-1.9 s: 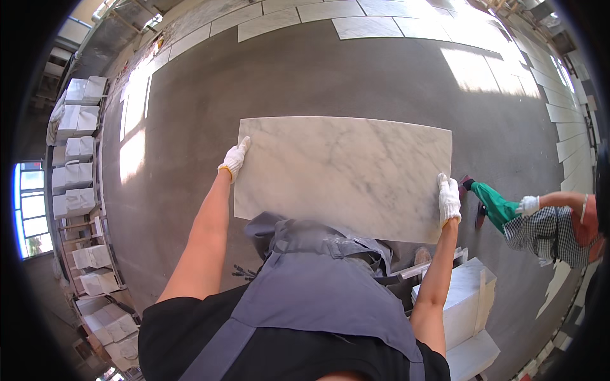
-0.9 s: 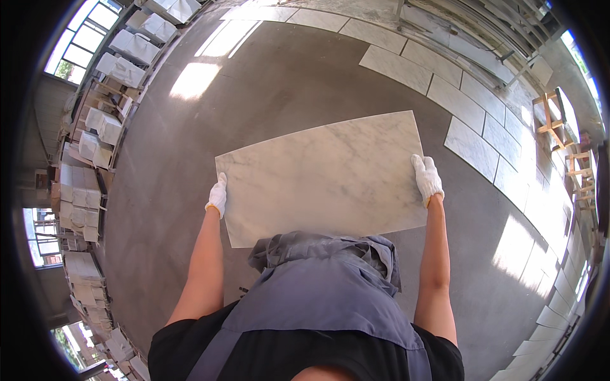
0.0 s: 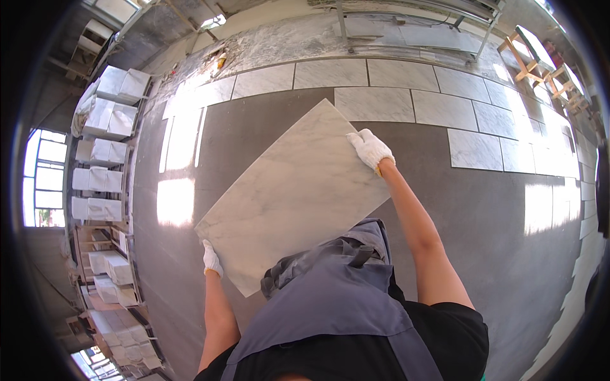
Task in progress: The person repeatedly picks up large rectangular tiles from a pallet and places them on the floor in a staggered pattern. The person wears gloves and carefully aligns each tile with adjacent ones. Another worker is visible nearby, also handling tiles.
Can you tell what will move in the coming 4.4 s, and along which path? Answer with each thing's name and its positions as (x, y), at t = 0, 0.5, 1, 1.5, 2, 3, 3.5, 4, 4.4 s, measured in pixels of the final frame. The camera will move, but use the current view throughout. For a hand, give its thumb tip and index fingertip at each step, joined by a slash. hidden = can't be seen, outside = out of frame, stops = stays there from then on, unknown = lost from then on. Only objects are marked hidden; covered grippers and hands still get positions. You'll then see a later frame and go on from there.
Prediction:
white marble tile with grey veins: (294, 195) (282, 178) (297, 176) (309, 174) (326, 151) (301, 193) (295, 200) (295, 196) (297, 201)
left hand: (202, 237)/(214, 239) (197, 173)/(205, 182) (237, 125)/(237, 135) (252, 113)/(250, 123) (274, 92)/(270, 103) (254, 128)/(247, 135) (239, 149)/(233, 158) (240, 141)/(235, 151) unknown
right hand: (350, 136)/(359, 139) (360, 150)/(371, 159) (377, 198)/(384, 209) (385, 208)/(387, 219) (382, 171)/(383, 184) (379, 232)/(379, 245) (380, 219)/(384, 234) stops

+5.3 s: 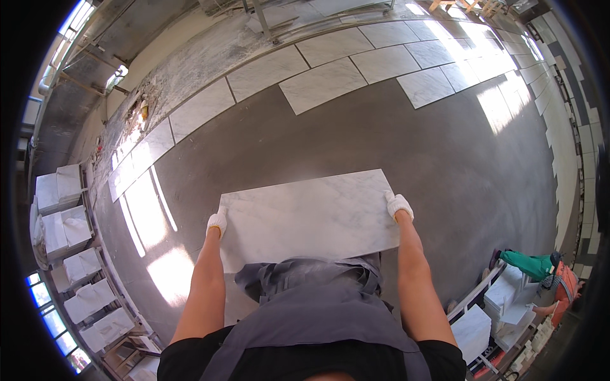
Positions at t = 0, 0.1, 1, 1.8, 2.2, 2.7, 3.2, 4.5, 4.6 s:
white marble tile with grey veins: (308, 219) (307, 219) (313, 229) (331, 200) (365, 190) (374, 184) (372, 193) stops
left hand: (224, 205)/(220, 219) (222, 204)/(218, 217) (235, 212)/(228, 224) (288, 153)/(278, 158) (354, 141)/(347, 142) (363, 150)/(357, 146) (291, 160)/(283, 158) (266, 128)/(262, 132) (260, 131)/(258, 136)
right hand: (387, 191)/(395, 201) (386, 194)/(393, 204) (390, 205)/(395, 216) (396, 225)/(397, 237) (402, 244)/(397, 255) (388, 209)/(386, 212) (371, 202)/(372, 209) (352, 90)/(363, 89) (347, 91)/(358, 91)

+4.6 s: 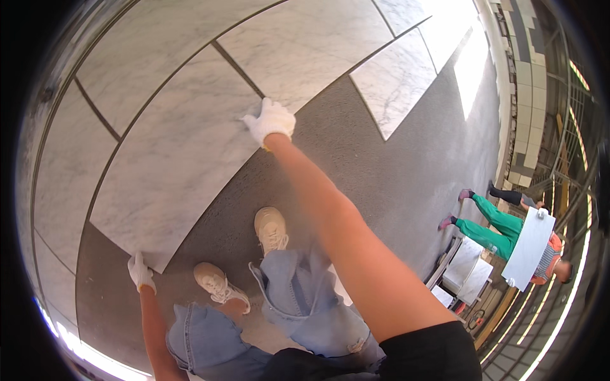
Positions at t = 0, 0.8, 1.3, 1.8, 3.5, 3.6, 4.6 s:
white marble tile with dense grey veins: (176, 157) (219, 141) (196, 207) outside hidden hidden (587, 137)
left hand: (141, 247)/(143, 248) (139, 232)/(147, 235) (142, 272)/(150, 281) (127, 299)/(123, 303) (554, 79)/(542, 79) (555, 81)/(543, 81) (553, 155)/(546, 164)
right hand: (250, 119)/(273, 106) (260, 114)/(290, 103) (228, 134)/(246, 128) (375, 245)/(369, 244) (557, 173)/(549, 173) (558, 168)/(550, 168) (557, 120)/(552, 121)

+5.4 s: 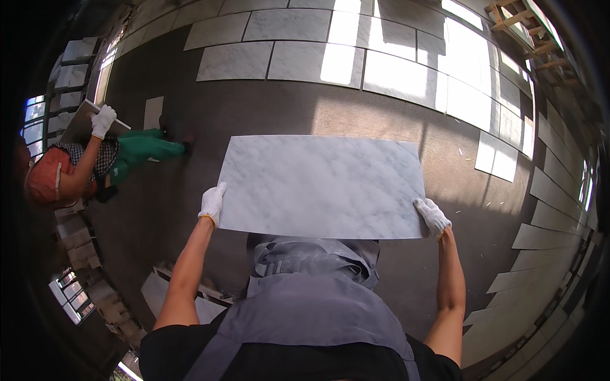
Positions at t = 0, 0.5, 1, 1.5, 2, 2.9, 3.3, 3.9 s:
white marble tile with dense grey veins: (322, 186) (352, 166) (362, 125) (363, 115) (363, 113) (365, 113) (365, 112) (372, 103)
left hand: (224, 185)/(225, 192) (257, 169)/(253, 178) (299, 123)/(292, 127) (303, 113)/(301, 116) (310, 115)/(305, 119) (318, 115)/(312, 116) (315, 114)/(308, 115) (306, 110)/(299, 112)
right hand: (416, 202)/(418, 203) (420, 187)/(420, 194) (413, 148)/(414, 153) (407, 134)/(408, 139) (409, 134)/(415, 139) (413, 139)/(415, 141) (411, 137)/(414, 140) (400, 117)/(400, 118)

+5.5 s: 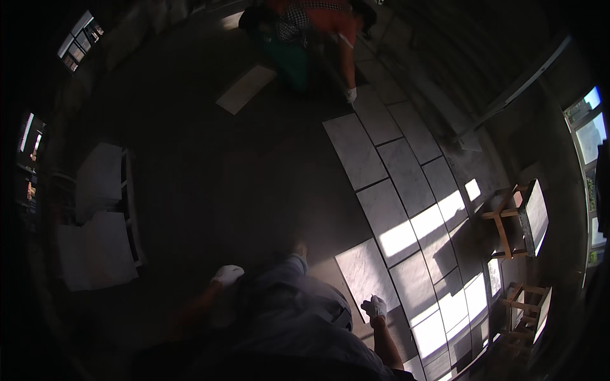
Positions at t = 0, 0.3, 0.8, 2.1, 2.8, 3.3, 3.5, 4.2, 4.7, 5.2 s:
white marble tile with grey veins: (246, 89) (246, 89) (246, 89) (246, 89) (246, 89) (246, 89) (246, 89) (260, 89) (239, 64) (241, 64)
left hand: (236, 276)/(237, 277) (228, 225)/(231, 227) (230, 225)/(230, 223) (173, 108)/(175, 112) (174, 86)/(175, 90) (209, 80)/(212, 85) (218, 88)/(219, 92) (228, 97)/(222, 104) (217, 64)/(216, 72) (229, 67)/(231, 66)
right hand: (368, 298)/(366, 297) (367, 250)/(367, 248) (365, 221)/(367, 223) (261, 135)/(266, 138) (247, 92)/(251, 96) (230, 89)/(237, 97) (241, 97)/(249, 105) (245, 112)/(251, 124) (236, 78)/(236, 88) (233, 76)/(232, 82)

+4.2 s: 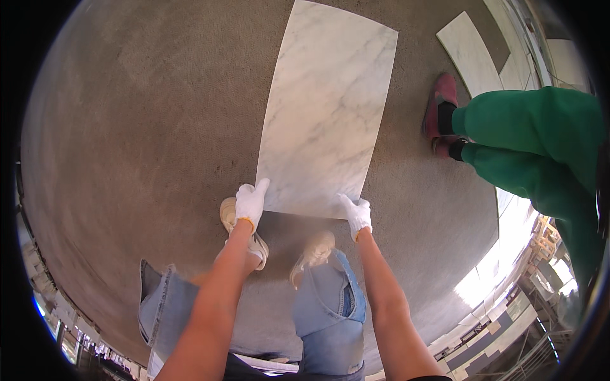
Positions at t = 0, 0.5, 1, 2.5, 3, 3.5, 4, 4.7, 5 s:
white marble tile with grey veins: (326, 110) (290, 134) (301, 137) outside hidden hidden hidden outside outside
left hand: (266, 179)/(253, 188) (202, 204)/(211, 201) (311, 229)/(285, 192) unknown
right hand: (340, 196)/(358, 204) (359, 231)/(348, 225) (350, 241)/(335, 232) (412, 88)/(365, 104) outside unknown

